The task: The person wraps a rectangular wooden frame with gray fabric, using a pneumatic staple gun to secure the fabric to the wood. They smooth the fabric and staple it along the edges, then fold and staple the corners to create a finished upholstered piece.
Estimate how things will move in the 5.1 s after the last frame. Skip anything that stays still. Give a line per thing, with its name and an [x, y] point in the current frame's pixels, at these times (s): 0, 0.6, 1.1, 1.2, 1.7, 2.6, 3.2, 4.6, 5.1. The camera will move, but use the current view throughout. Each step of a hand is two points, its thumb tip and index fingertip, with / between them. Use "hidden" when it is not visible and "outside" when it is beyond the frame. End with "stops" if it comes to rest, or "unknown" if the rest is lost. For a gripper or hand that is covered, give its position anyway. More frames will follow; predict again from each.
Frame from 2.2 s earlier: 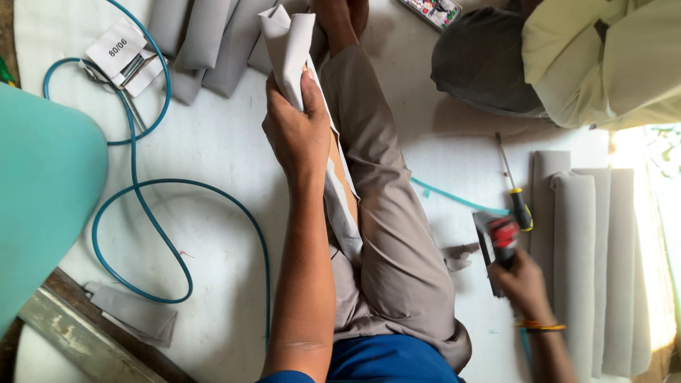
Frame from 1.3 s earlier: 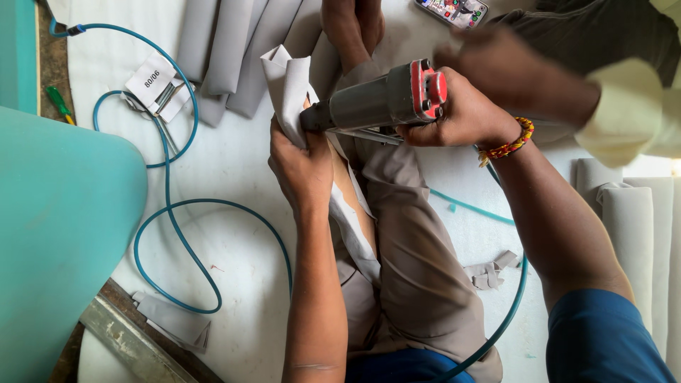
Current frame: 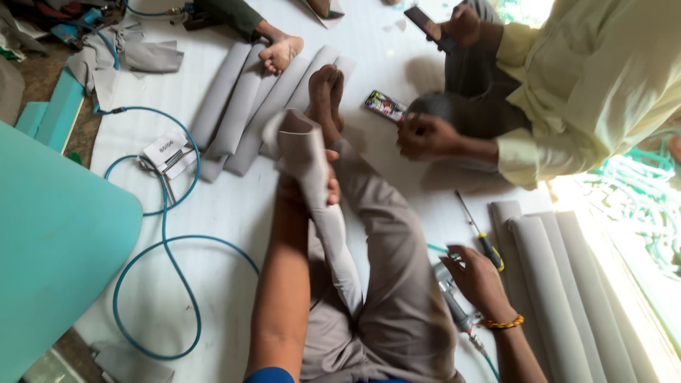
wooden panel wrapped in gray fabric: [325, 211] [342, 178] [338, 190] [336, 192] [317, 182] [320, 185] [318, 177] [328, 189] [322, 187]
left hand: [301, 161]/[339, 148] [312, 142]/[320, 131] [301, 133]/[316, 139] [299, 133]/[316, 139] [296, 125]/[311, 135] [309, 129]/[314, 138] [305, 136]/[315, 138] [311, 137]/[320, 136] [312, 139]/[319, 139]
right hand: [445, 262]/[447, 252] [332, 231]/[355, 185] [361, 178]/[344, 180] [359, 156]/[338, 171] [331, 121]/[339, 90] [329, 165]/[344, 132] [312, 157]/[338, 127] [331, 175]/[343, 128] [294, 198]/[321, 138]

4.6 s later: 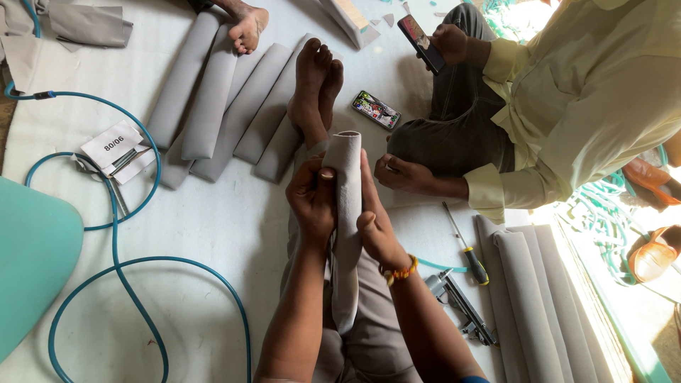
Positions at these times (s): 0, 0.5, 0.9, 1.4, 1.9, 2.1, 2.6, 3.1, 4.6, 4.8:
wooden panel wrapped in gray fabric: [347, 229] [339, 227] [344, 239] [370, 239] [386, 225] [393, 216] [388, 214] [357, 250] [329, 207] [313, 240]
gray and red pneumatic staple gun: [458, 303] [458, 303] [458, 303] [430, 303] [436, 309] [414, 290] [389, 285] [441, 360] hidden [454, 337]
left hand: [326, 167]/[333, 163] [323, 167]/[330, 166] [340, 176]/[341, 175] [399, 172]/[385, 172] [411, 185]/[395, 184] [414, 193]/[405, 184] [410, 194]/[397, 187] [351, 199]/[341, 169] [288, 250]/[296, 251] [291, 249]/[307, 234]
right hand: [359, 219]/[361, 156] [312, 244]/[346, 172] [411, 267]/[427, 255] [427, 319]/[436, 310] [467, 372]/[480, 306] [444, 352]/[454, 284] [448, 325]/[452, 303] outside/[446, 360] [353, 139]/[339, 125] [321, 186]/[314, 169]

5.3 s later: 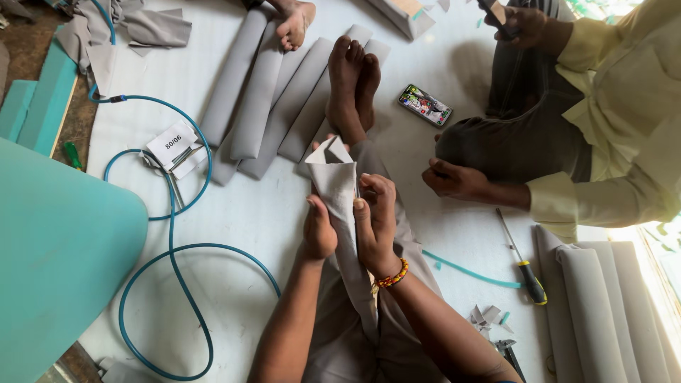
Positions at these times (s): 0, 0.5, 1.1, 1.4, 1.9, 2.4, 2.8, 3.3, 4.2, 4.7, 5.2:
wooden panel wrapped in gray fabric: [346, 234] [347, 233] [346, 232] [347, 230] [341, 221] [343, 220] [345, 216] [344, 223] [347, 217] [352, 225] [348, 237]
left hand: [308, 201]/[323, 155] [299, 189]/[317, 130] [295, 189]/[312, 126] [299, 188]/[313, 129] [298, 208]/[301, 148] [361, 237]/[309, 173] [371, 230]/[309, 174] [313, 158]/[324, 145] [359, 235]/[313, 191] [344, 170]/[301, 151] [328, 183]/[299, 165]
right hand: [360, 199]/[362, 180] [349, 176]/[351, 178] [347, 178]/[355, 182] [350, 164]/[352, 173] [343, 152]/[345, 164] [350, 146]/[346, 163] [349, 144]/[345, 162] [340, 145]/[340, 161] [346, 139]/[342, 156] [339, 138]/[340, 159] [450, 245]/[459, 250]

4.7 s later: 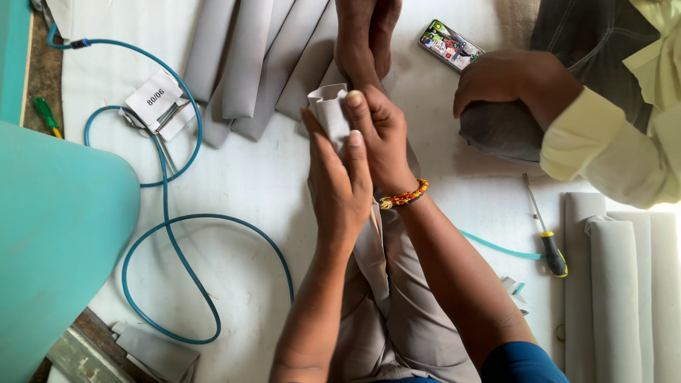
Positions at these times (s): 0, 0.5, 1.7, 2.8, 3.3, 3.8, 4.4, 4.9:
wooden panel wrapped in gray fabric: [362, 202] [356, 216] [366, 225] [369, 213] [379, 236] [396, 250] [398, 220] [395, 218]
gray and red pneumatic staple gun: [516, 345] [516, 345] [571, 281] [462, 162] [535, 307] [511, 337] [523, 329] [523, 329]
left hand: [355, 138]/[305, 111] [336, 154]/[302, 129] [351, 173]/[328, 159] [352, 160]/[295, 132] [374, 160]/[360, 132] [365, 174]/[443, 137] [384, 167]/[382, 145] [386, 158]/[373, 165]
right hand: [352, 96]/[352, 121] [472, 224]/[483, 230] [554, 313]/[555, 296] [464, 193]/[462, 169] [506, 315]/[526, 296] [496, 315]/[499, 312] [372, 245]/[416, 192] [393, 249]/[415, 181]

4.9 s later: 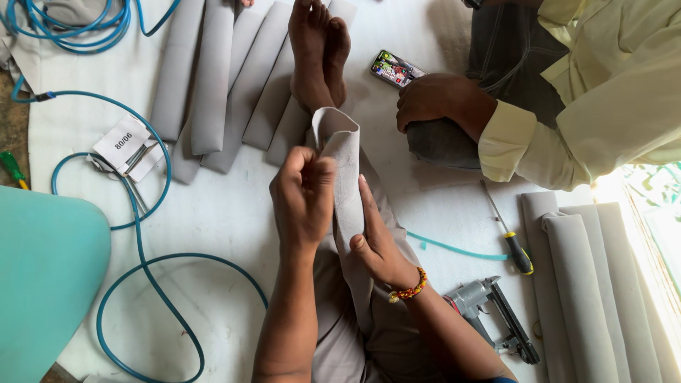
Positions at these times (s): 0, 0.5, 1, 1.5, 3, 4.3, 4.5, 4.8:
wooden panel wrapped in gray fabric: [348, 213] [344, 205] [331, 197] [337, 199] [340, 204] [384, 212] [381, 207] [378, 211]
gray and red pneumatic staple gun: [490, 316] [490, 316] [490, 316] [490, 316] [465, 300] [538, 246] [494, 234] [454, 231]
left hand: [331, 158]/[322, 167] [307, 130]/[315, 156] [299, 120]/[312, 138] [299, 116]/[310, 138] [315, 116]/[313, 138] [452, 167]/[414, 165] [451, 169]/[424, 160] [445, 170]/[421, 171]
right hand: [351, 241]/[364, 181] [338, 220]/[361, 156] [302, 197]/[342, 126] [352, 163]/[347, 134] [460, 297]/[475, 288] [535, 333]/[555, 269] [511, 320]/[528, 266] [474, 307]/[496, 289]

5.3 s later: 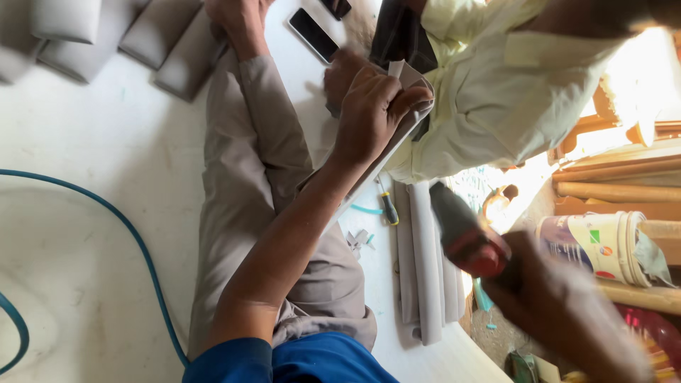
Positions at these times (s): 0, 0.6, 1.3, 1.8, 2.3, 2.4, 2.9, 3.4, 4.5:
wooden panel wrapped in gray fabric: [375, 151] [348, 154] [345, 163] [351, 122] [314, 125] [314, 126] [322, 134] [315, 210] [312, 197]
gray and red pneumatic staple gun: [473, 239] [388, 287] [422, 275] stops
left hand: [425, 96]/[396, 107] [335, 214]/[315, 152] [358, 236]/[330, 183] [366, 203]/[335, 170] [321, 199]/[304, 164] [309, 198]/[299, 165] [290, 190]/[305, 172] [309, 206]/[311, 208] [326, 117]/[321, 91]
right hand: [478, 276]/[498, 245] [368, 299]/[380, 283] [389, 224]/[415, 175] [377, 132]/[362, 107] [374, 110]/[327, 106] [373, 112]/[327, 108] [349, 123]/[324, 115] [365, 67]/[334, 71] [334, 86]/[314, 98]

